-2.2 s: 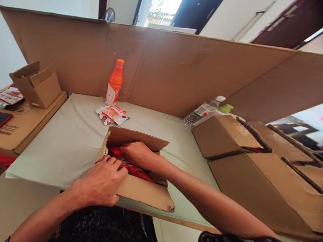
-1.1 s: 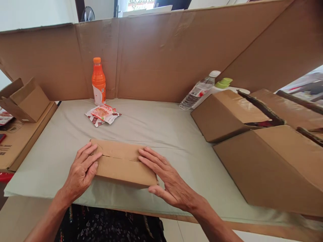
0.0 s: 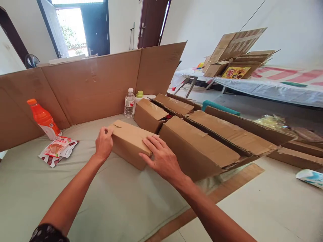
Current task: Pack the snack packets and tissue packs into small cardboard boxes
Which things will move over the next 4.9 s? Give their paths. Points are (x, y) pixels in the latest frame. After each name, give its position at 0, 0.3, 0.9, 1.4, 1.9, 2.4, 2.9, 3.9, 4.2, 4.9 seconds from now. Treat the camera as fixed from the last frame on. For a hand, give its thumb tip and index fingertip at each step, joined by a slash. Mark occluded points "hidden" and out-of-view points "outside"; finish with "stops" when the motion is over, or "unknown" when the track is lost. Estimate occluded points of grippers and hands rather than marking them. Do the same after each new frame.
small cardboard box: (132, 143) (138, 121) (138, 129) stops
small taped cardboard box: outside outside outside outside (12, 202) (63, 231) (63, 216) (61, 229) (64, 228) (74, 220)
pink and red snack packet: (57, 147) (57, 147) (57, 147) (57, 147) (57, 147) (57, 147) (55, 158) (33, 202) stops
white and brown snack packet: (68, 149) (68, 149) (68, 149) (68, 149) (68, 149) (68, 149) (68, 149) (63, 150) (64, 164) (70, 227)
left hand: (112, 136)/(115, 131) (141, 133)/(139, 128) (98, 207)/(103, 194) outside outside outside outside outside outside outside
right hand: (140, 151)/(140, 140) (138, 132)/(145, 121) (132, 177)/(130, 169) (121, 186)/(118, 176) (119, 184)/(116, 177) (86, 158)/(81, 154) (72, 149)/(68, 150) (64, 149)/(66, 149) unknown

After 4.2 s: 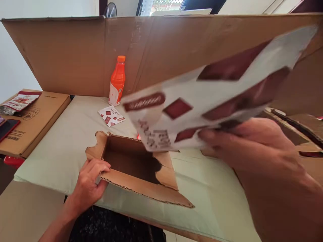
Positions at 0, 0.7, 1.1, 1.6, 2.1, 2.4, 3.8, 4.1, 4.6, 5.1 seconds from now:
small taped cardboard box: (134, 167) (146, 171) (149, 169) (150, 171) (146, 178) (144, 180) (136, 170) (143, 174) (142, 175) (144, 172)
pink and red snack packet: (139, 137) (139, 137) (139, 137) (143, 149) (150, 170) (127, 172) (131, 167) stops
white and brown snack packet: (127, 122) (132, 169) (140, 174) stops
white and brown snack packet: (111, 116) (111, 116) (111, 116) (111, 116) (111, 116) (111, 116) hidden (203, 65) (132, 159) (139, 161)
left hand: (100, 173)/(108, 173) (114, 182)/(121, 177) (109, 181)/(126, 176) (106, 182)/(126, 174) (107, 181)/(124, 174) (112, 187)/(128, 176) (119, 185)/(127, 172) (110, 188)/(129, 169) (110, 186)/(125, 173) (107, 184)/(117, 179)

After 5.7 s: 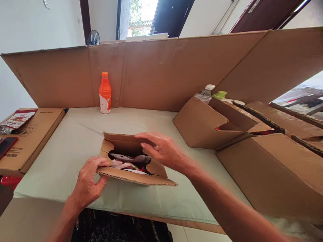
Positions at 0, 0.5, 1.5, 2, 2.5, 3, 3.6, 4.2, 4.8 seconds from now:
small taped cardboard box: (132, 161) (135, 159) (133, 153) (246, 176) (257, 162) (242, 165) stops
left hand: (104, 171)/(108, 161) (106, 157)/(110, 145) (105, 157)/(115, 148) (191, 151)/(204, 140) (196, 187)/(212, 167) (166, 236)/(177, 224) (119, 177)/(120, 166) (115, 172)/(117, 164) (115, 170)/(116, 162)
right hand: (142, 143)/(133, 140) (160, 157)/(149, 150) (153, 172)/(147, 155) (253, 205)/(291, 196) (264, 193)/(313, 188) (155, 189)/(148, 181) (141, 189)/(137, 179) (142, 188)/(137, 178) (141, 186)/(138, 178)

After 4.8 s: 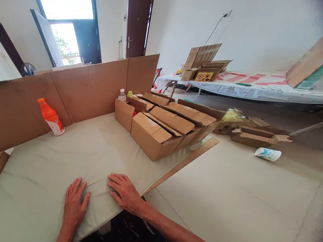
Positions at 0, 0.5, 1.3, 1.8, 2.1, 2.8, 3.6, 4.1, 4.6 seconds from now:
small taped cardboard box: (151, 136) (151, 136) (149, 135) (146, 134) (148, 131) (150, 133) (152, 134) (149, 135) (158, 141)
pink and red snack packet: hidden hidden hidden hidden (147, 127) (147, 127) hidden hidden (168, 129)
white and brown snack packet: hidden hidden hidden hidden hidden (147, 133) hidden hidden (153, 116)
white and brown snack packet: hidden hidden hidden (148, 126) (148, 126) (148, 125) (146, 130) (142, 132) (159, 107)
left hand: (86, 192)/(86, 183) (85, 194)/(85, 184) (85, 194)/(86, 186) (86, 193)/(86, 185) (117, 167)/(122, 157) (138, 140)/(147, 139) (137, 141)/(147, 138) (139, 141)/(148, 139) (147, 142)/(151, 143)
right hand: (111, 193)/(106, 186) (113, 194)/(110, 197) (165, 145)/(168, 137) (153, 140)/(151, 133) (155, 137)/(148, 138) (152, 133)/(150, 130) (145, 129)/(141, 125) (146, 133)/(142, 126) (157, 112)/(156, 113)

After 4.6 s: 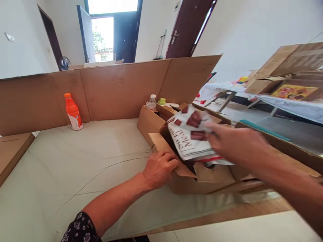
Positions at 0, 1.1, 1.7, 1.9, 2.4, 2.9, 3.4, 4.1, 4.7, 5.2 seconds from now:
small cardboard box: (151, 122) (151, 122) (152, 116) (152, 116) (150, 122) (157, 111) stops
small taped cardboard box: (189, 169) (184, 159) stops
pink and red snack packet: (209, 159) (100, 121) stops
white and brown snack packet: (191, 134) (87, 129) stops
white and brown snack packet: (204, 124) (106, 122) stops
bunch of red snack packets: (164, 123) (164, 123) (152, 113) (151, 115) (159, 103) (120, 118) (79, 129) stops
long cardboard box: (222, 146) (222, 146) (222, 146) (222, 146) (222, 146) (222, 146) (222, 146) (237, 148) (223, 148) (226, 161)
bunch of orange and white snack packets: hidden hidden hidden hidden hidden hidden hidden (239, 139) (208, 138) (228, 133)
left hand: (172, 166)/(177, 167) (140, 138)/(149, 129) (155, 124)/(154, 119) (157, 124)/(155, 120) (158, 123)/(156, 119) (116, 169)/(120, 154) (103, 159)/(105, 153) (191, 141)/(211, 145) (196, 145)/(200, 149) (198, 149)/(200, 152)
right hand: (201, 133)/(198, 133) (164, 114)/(158, 116) (149, 122)/(152, 121) (149, 122)/(151, 120) (166, 101)/(167, 100) (128, 112)/(127, 115) (137, 109)/(133, 112) (236, 151)/(212, 146) (211, 149)/(209, 143) (263, 131)/(250, 129)

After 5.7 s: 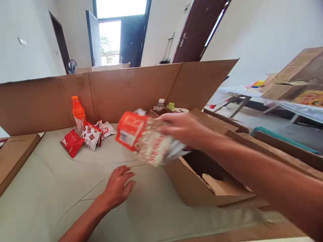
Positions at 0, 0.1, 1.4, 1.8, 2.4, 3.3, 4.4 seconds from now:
bunch of orange and white snack packets: (146, 138) (109, 144) (97, 134) stops
brown cardboard box: (190, 116) (190, 116) (188, 113) (185, 115) (191, 113) (200, 112) (200, 112)
red and white rice cracker bag: hidden hidden hidden (195, 113) (214, 96) (97, 131) hidden
long taped cardboard box: (283, 151) (283, 151) (283, 151) (283, 151) (283, 151) (283, 151) (290, 161)
left hand: (131, 181)/(135, 176) (110, 180)/(113, 174) (189, 121)/(189, 116) (184, 124)/(183, 119) (168, 150)/(171, 148) (137, 153)/(144, 153) (240, 144)/(260, 148)
right hand: (157, 132)/(158, 132) (119, 134)/(117, 135) (188, 117)/(188, 118) (191, 117)/(195, 115) (224, 88)/(220, 93) (264, 128)/(249, 127) (282, 156)/(272, 145)

